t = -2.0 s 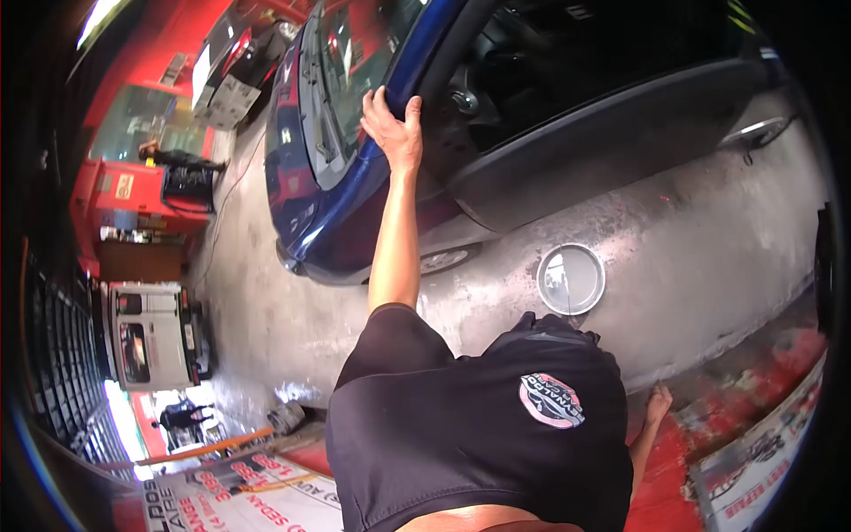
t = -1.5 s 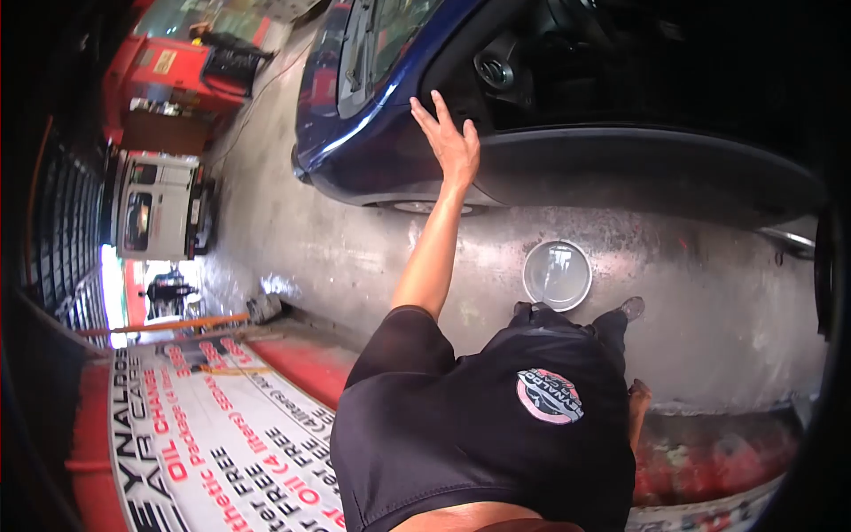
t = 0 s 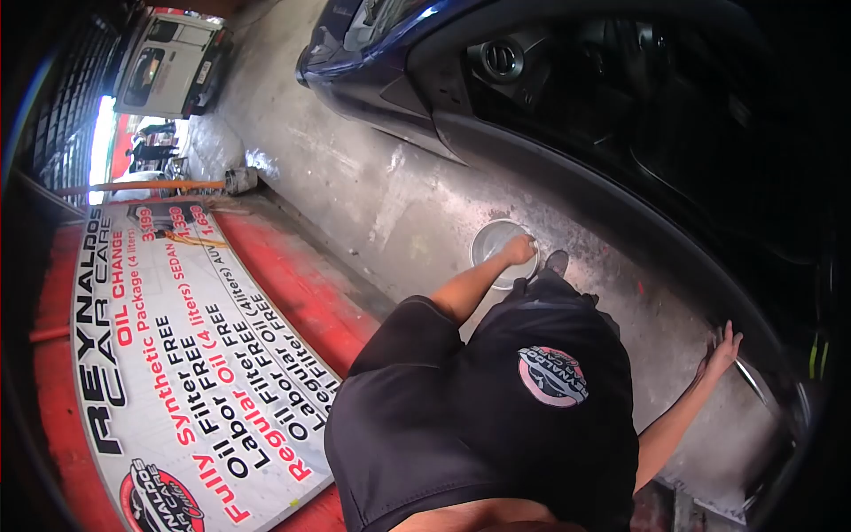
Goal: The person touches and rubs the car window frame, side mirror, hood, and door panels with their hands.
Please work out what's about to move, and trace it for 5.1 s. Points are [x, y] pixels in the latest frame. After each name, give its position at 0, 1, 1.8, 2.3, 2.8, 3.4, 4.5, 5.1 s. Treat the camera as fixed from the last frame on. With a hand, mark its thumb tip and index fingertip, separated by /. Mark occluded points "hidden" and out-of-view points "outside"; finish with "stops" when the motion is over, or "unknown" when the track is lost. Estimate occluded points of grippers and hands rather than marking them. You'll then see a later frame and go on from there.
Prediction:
matte black car front door: [625, 219] [651, 231] [653, 229] [656, 231] [663, 233] [682, 246] [693, 258] [703, 266]
left hand: [536, 251]/[534, 240] [644, 256]/[612, 242] [646, 254]/[619, 245] [603, 279]/[591, 258] [576, 296]/[569, 287] [641, 308]/[640, 295] unknown
right hand: [729, 322]/[737, 331] [716, 339]/[741, 333] [752, 312]/[759, 297] [755, 293]/[760, 279] [759, 296]/[765, 283] [765, 311]/[772, 301] [765, 314]/[772, 307] [757, 337]/[772, 317]

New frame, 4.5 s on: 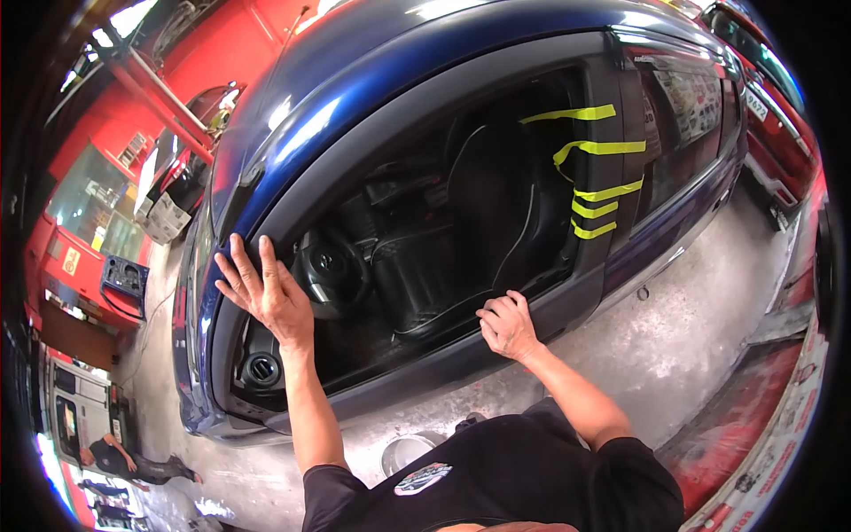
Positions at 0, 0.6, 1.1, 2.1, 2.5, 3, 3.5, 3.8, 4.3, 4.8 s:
matte black car front door: [445, 356] [526, 318] [570, 286] [596, 271] [562, 300] [550, 315] [544, 328] [534, 337] [497, 356] [479, 357]
left hand: [277, 262]/[265, 233] [432, 119]/[444, 73] [427, 119]/[445, 70] [472, 115]/[468, 54] [481, 118]/[469, 61] [477, 124]/[467, 67] [485, 124]/[477, 67] [489, 126]/[479, 69] [476, 127]/[475, 72] [474, 128]/[471, 71]
right hand: [485, 324]/[482, 314] [515, 330]/[498, 312] [620, 206]/[619, 178] [623, 194]/[620, 162] [646, 253]/[643, 239] [621, 311]/[618, 296] [577, 345]/[587, 319] [576, 350]/[588, 322] [559, 373]/[570, 357] [565, 381]/[576, 365]

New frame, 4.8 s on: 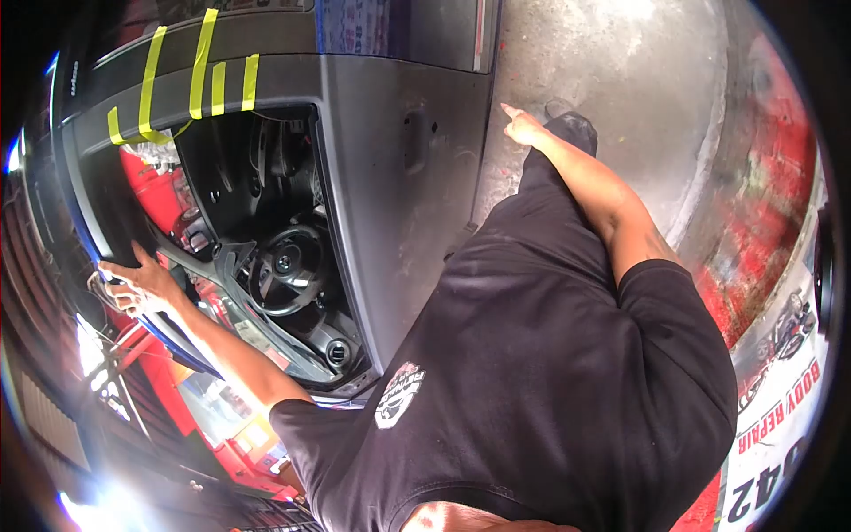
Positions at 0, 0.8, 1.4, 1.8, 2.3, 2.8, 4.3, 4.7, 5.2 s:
matte black car front door: [356, 237] [364, 223] [371, 211] [367, 233] [368, 225] [369, 223] [375, 234] [380, 203] [372, 206]
left hand: [136, 239]/[101, 264] [133, 245]/[97, 266] [127, 251]/[92, 273] [129, 229]/[93, 269] [131, 229]/[92, 261] [128, 235]/[93, 263] [135, 277]/[115, 301] [284, 292]/[263, 310] [469, 236]/[457, 230]
right hand: [505, 129]/[502, 101] [534, 136]/[518, 123] [534, 100]/[515, 91] [599, 79]/[600, 86] [579, 71]/[568, 67] [583, 66]/[573, 62] [107, 230]/[91, 255] [92, 144]/[93, 193] [102, 186]/[92, 198]

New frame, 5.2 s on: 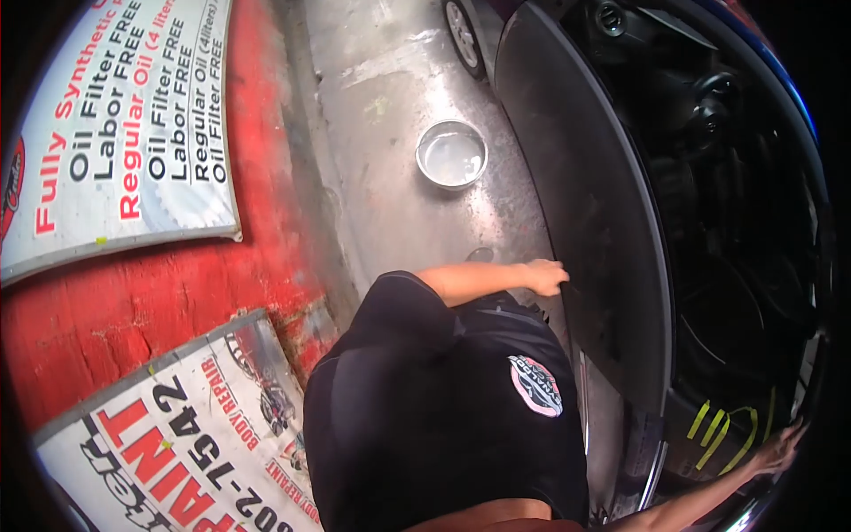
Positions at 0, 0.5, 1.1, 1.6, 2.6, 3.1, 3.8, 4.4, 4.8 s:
matte black car front door: [638, 213] [641, 200] [665, 186] [671, 191] [653, 216] [630, 215] [630, 215] [650, 252] [653, 256]
left hand: [555, 293]/[565, 281] [412, 289]/[410, 287] [387, 232]/[394, 232] [381, 217]/[386, 220] [385, 214]/[389, 218] [407, 189]/[411, 189] [521, 292]/[524, 283] [670, 427]/[685, 408] [676, 438]/[687, 412]

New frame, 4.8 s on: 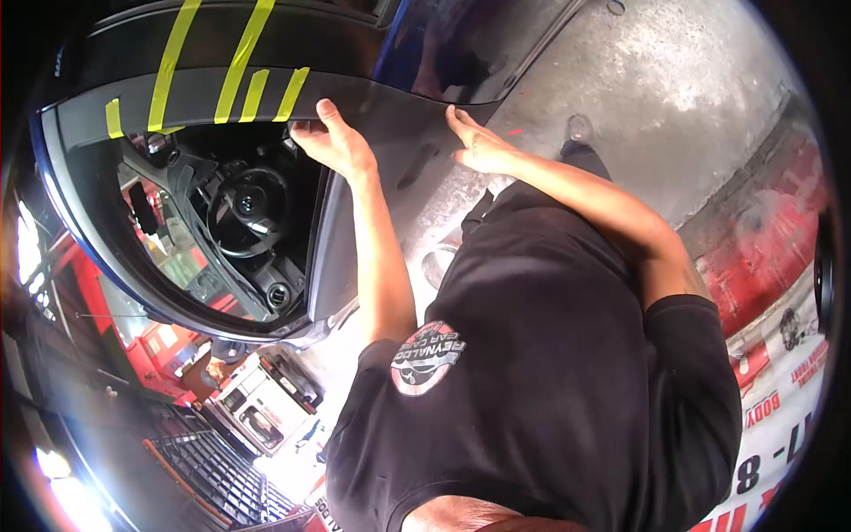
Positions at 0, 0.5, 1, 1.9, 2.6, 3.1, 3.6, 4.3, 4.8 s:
left hand: [325, 98]/[312, 107] [322, 99]/[305, 106] [324, 127]/[308, 127] [360, 125]/[321, 127] [356, 135]/[315, 136] [362, 121]/[311, 133] [352, 118]/[310, 134] [330, 114]/[308, 128] [351, 157]/[309, 164]
right hand: [456, 155]/[450, 105] [513, 133]/[497, 108] [656, 191]/[656, 178] [629, 232]/[627, 220] [635, 224]/[633, 210] [549, 163]/[545, 142] [261, 87]/[201, 91] [256, 96]/[200, 104] [257, 112]/[207, 115]

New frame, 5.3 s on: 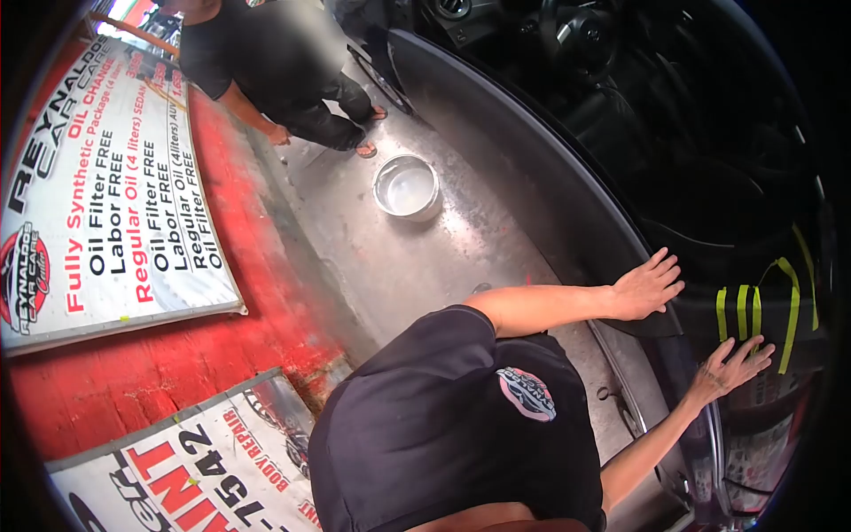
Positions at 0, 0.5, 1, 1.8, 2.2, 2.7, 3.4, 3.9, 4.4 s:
matte black car front door: [565, 160] [573, 179] [594, 191] [604, 194] [593, 202] [562, 168] [521, 120] [520, 117] [528, 125]
left hand: [662, 311]/[682, 283] [663, 316]/[685, 288] [665, 321]/[689, 289] [666, 325]/[687, 283] [646, 299]/[653, 248] [597, 285]/[598, 227] [527, 200]/[533, 189] [540, 177]/[512, 176] [545, 175]/[517, 181]
right hand: [739, 337]/[763, 330] [736, 333]/[762, 331] [731, 337]/[755, 328] [727, 381]/[739, 366] [656, 303]/[667, 277] [624, 232]/[635, 202] [572, 170]/[593, 148] [577, 172]/[598, 150] [579, 174]/[600, 151]

